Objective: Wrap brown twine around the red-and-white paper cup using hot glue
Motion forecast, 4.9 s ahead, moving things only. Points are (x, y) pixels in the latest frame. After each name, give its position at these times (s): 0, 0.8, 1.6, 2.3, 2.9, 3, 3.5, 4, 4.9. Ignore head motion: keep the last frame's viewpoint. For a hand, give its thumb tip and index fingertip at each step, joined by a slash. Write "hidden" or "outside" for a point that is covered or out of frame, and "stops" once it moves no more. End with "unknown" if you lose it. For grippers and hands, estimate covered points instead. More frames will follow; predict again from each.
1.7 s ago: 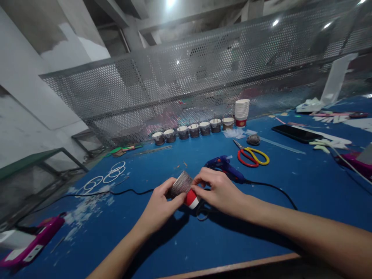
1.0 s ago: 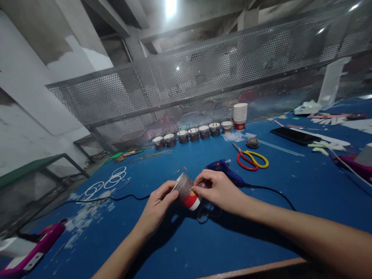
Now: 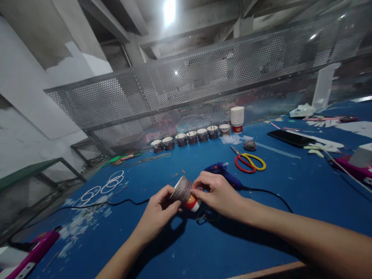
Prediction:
red-and-white paper cup wrapped in twine: (185, 194) (184, 195) (183, 194) (184, 196) (184, 197) (185, 195) (184, 196) (185, 199) (178, 188)
strand of brown twine: (201, 218) (200, 218) (201, 216) (200, 216) (200, 221) (201, 221) (201, 223) (200, 226) (200, 219)
left hand: (182, 202)/(180, 204) (184, 203)/(185, 200) (182, 202)/(182, 200) (178, 198)/(183, 201) (173, 198)/(180, 197) (177, 199)/(181, 198) (184, 207)/(184, 203) (186, 205)/(183, 206) (177, 194)/(176, 196)
right hand: (193, 191)/(194, 194) (191, 193)/(193, 196) (192, 191)/(193, 195) (191, 193)/(193, 195) (189, 191)/(193, 192) (190, 191)/(195, 192) (189, 198)/(196, 203) (189, 196)/(197, 201) (214, 167)/(214, 171)

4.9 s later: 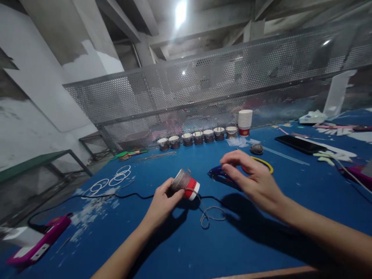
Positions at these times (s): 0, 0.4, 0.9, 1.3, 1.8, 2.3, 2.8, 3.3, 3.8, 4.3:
red-and-white paper cup wrapped in twine: (186, 184) (186, 182) (190, 184) (190, 183) (192, 183) (193, 183) stops
blue hot glue gun: (221, 172) (227, 174) (223, 173) (225, 187) (222, 198) (224, 198) (225, 194) (228, 191) (229, 190) (221, 210)
left hand: (184, 190)/(184, 192) (187, 192)/(184, 189) (191, 192)/(190, 190) (192, 191)/(190, 189) (193, 192)/(192, 191) (194, 193)/(194, 190) (192, 195)/(194, 189) (191, 198)/(194, 189) (191, 200)/(195, 190) (194, 196)/(195, 191)
right hand: (225, 165)/(224, 170) (246, 180)/(243, 177) (222, 179)/(224, 182) (220, 196)/(228, 200) (223, 206)/(222, 206) (225, 204)/(226, 205) (227, 202)/(228, 203) (227, 199)/(236, 204) (226, 197)/(236, 203) (226, 211)/(228, 214)

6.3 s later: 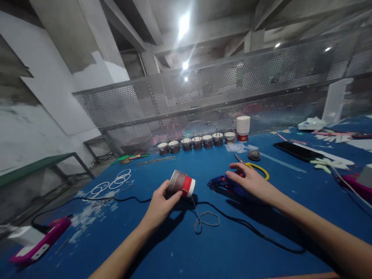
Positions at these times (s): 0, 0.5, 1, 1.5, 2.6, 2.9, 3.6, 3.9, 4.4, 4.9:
red-and-white paper cup wrapped in twine: (181, 184) (177, 185) (181, 190) (186, 199) (188, 201) (188, 203) (187, 204) (187, 203) (189, 202) (190, 194)
strand of brown twine: (201, 220) (195, 227) (192, 206) (196, 204) (196, 202) (196, 202) (195, 202) (196, 200) (197, 198) (200, 196)
left hand: (182, 191)/(181, 187) (178, 197)/(177, 200) (184, 201)/(182, 203) (188, 205)/(185, 207) (186, 206)/(183, 208) (187, 206)/(184, 209) (186, 205)/(182, 207) (181, 200)/(179, 207) (180, 194)/(185, 196) (183, 194)/(188, 191)
right hand: (227, 172)/(228, 169) (182, 201)/(191, 192) (194, 200)/(194, 204) (197, 199)/(197, 204) (197, 199)/(200, 207) (198, 199)/(200, 206) (196, 198)/(200, 204) (196, 196)/(199, 202) (198, 194)/(199, 200) (201, 193)/(200, 197)

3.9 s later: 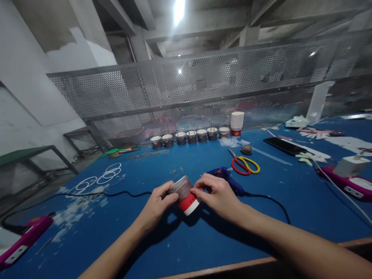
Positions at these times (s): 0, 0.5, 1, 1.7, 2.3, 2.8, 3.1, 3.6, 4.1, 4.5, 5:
red-and-white paper cup wrapped in twine: (184, 195) (186, 195) (186, 187) (186, 187) (186, 189) (183, 186) (178, 180) (177, 179) (181, 181) (185, 182) (185, 182)
blue hot glue gun: (225, 177) (225, 177) (225, 177) (225, 177) (225, 177) (225, 177) (225, 177) (220, 175) (215, 186) (214, 191) (211, 197)
strand of brown twine: (192, 192) (194, 190) (196, 189) (199, 205) (200, 208) (200, 208) (195, 199) (196, 198) (192, 200) stops
left hand: (178, 193)/(175, 200) (177, 187)/(181, 189) (180, 187)/(184, 184) (186, 194)/(188, 196) (187, 200)/(187, 199) (185, 196)/(185, 193) (180, 191)/(180, 185) (180, 188)/(180, 184) (184, 188)/(184, 184) (187, 191)/(188, 185) (187, 191)/(188, 187)
right hand: (193, 189)/(196, 195) (194, 187)/(196, 192) (197, 185)/(196, 190) (195, 190)/(194, 194) (194, 192)/(195, 196) (194, 190)/(195, 196) (195, 245)/(200, 242) (224, 183)/(225, 182) (211, 194)/(216, 196) (211, 200)/(215, 202) (211, 203)/(213, 204)

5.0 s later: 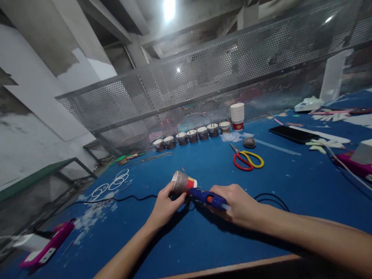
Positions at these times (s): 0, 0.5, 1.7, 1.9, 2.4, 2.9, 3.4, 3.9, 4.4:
red-and-white paper cup wrapped in twine: (184, 184) (184, 184) (184, 187) (184, 187) (185, 185) (185, 189) stops
blue hot glue gun: (208, 198) (209, 199) (212, 191) (214, 188) (210, 201) (215, 183) (215, 187) (216, 183) (215, 188)
left hand: (186, 193)/(187, 188) (186, 193)/(188, 186) (185, 198)/(189, 187) (185, 198)/(190, 189) (185, 197)/(189, 186) (185, 200)/(192, 191) stops
right hand: (209, 204)/(211, 204) (210, 204)/(213, 205) (212, 199)/(219, 201) (212, 196)/(220, 200) (211, 210)/(216, 210) (212, 193)/(215, 199) (213, 197)/(221, 203) (213, 194)/(221, 201) (213, 198)/(220, 202)

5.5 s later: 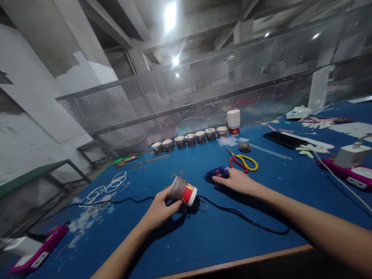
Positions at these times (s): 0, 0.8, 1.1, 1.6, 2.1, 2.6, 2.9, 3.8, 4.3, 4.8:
red-and-white paper cup wrapped in twine: (183, 191) (172, 186) (175, 190) (180, 198) (181, 201) (182, 202) (182, 202) (183, 199) (188, 200) (186, 197)
strand of brown twine: (200, 206) (184, 205) (190, 208) (189, 200) (190, 198) (190, 198) (190, 197) (191, 197) (193, 196) (193, 199)
left hand: (181, 201)/(186, 193) (176, 195)/(173, 197) (179, 199)/(179, 196) (181, 203)/(181, 203) (180, 204)/(180, 204) (180, 206)/(181, 204) (179, 205)/(180, 203) (176, 199)/(179, 201) (180, 203)/(183, 203) (182, 200)/(185, 198)

